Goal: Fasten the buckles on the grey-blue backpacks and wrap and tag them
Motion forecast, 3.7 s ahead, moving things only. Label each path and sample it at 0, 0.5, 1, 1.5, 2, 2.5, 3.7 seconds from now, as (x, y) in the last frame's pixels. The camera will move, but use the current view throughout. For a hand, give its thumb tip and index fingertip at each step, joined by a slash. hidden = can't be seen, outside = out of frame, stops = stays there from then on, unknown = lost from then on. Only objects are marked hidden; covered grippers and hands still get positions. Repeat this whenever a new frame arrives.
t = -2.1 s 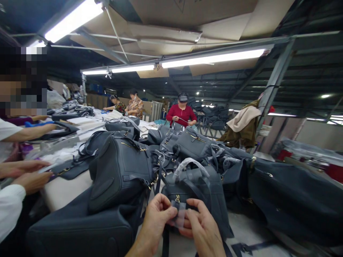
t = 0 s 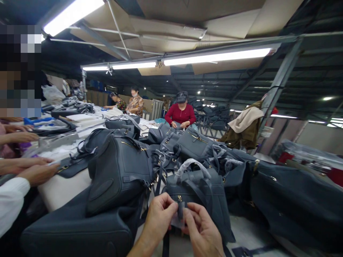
left hand: (179, 203)/(174, 210) (177, 205)/(178, 212) (181, 205)/(177, 217) unknown
right hand: (185, 208)/(184, 206) (183, 208)/(187, 207) (182, 210)/(186, 203) (183, 206)/(184, 199) (187, 202)/(184, 198) (191, 200)/(187, 196) (180, 198)/(180, 192)

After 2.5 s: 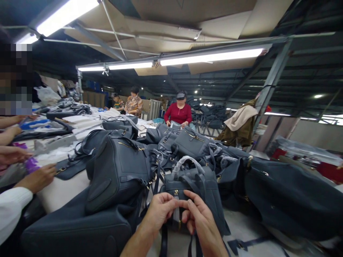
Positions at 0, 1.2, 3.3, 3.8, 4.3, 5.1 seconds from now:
piece of clear tape: hidden hidden hidden outside (204, 235) (175, 203)
right hand: (187, 196)/(184, 193) (177, 195)/(178, 190) outside unknown

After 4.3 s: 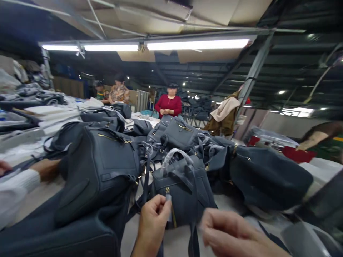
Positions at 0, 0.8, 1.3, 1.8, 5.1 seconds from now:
small grey-blue backpack: (183, 189) (183, 185) (185, 184) (186, 186) (201, 219)
small white wrapping sheet: (169, 207) (165, 201) (166, 203) (167, 204) hidden
piece of clear tape: (199, 230) (167, 197) (169, 200) (169, 198) hidden
left hand: (172, 199)/(167, 212) (167, 204)/(166, 194) (168, 197)/(166, 198) (171, 197)/(168, 198) (171, 198)/(168, 180)
right hand: (204, 241)/(216, 249) (172, 197)/(177, 205) (173, 205)/(177, 210) (168, 200)/(169, 205) (194, 172)/(186, 169)

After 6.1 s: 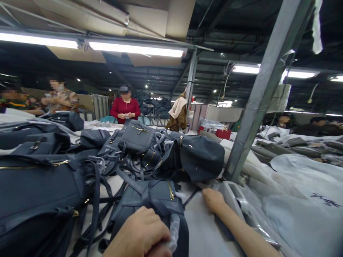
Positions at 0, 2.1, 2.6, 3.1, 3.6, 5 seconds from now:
small grey-blue backpack: (151, 211) (144, 221) (148, 231) stops
leather strap tag with gold emblem: hidden (159, 215) outside outside outside outside
left hand: (167, 245)/(164, 247) (152, 206)/(163, 213) outside outside outside outside

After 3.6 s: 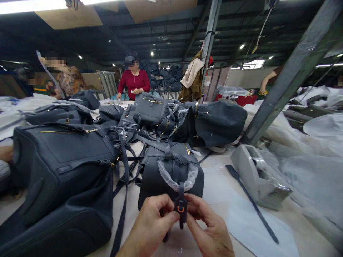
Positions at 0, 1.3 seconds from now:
left hand: (180, 214)/(174, 221) (185, 211)/(172, 213)
right hand: (181, 211)/(180, 198) (183, 217)/(183, 207)

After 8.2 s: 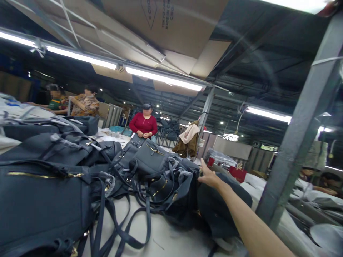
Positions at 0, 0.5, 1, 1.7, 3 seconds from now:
large grey-blue backpack: hidden (224, 206) outside outside outside

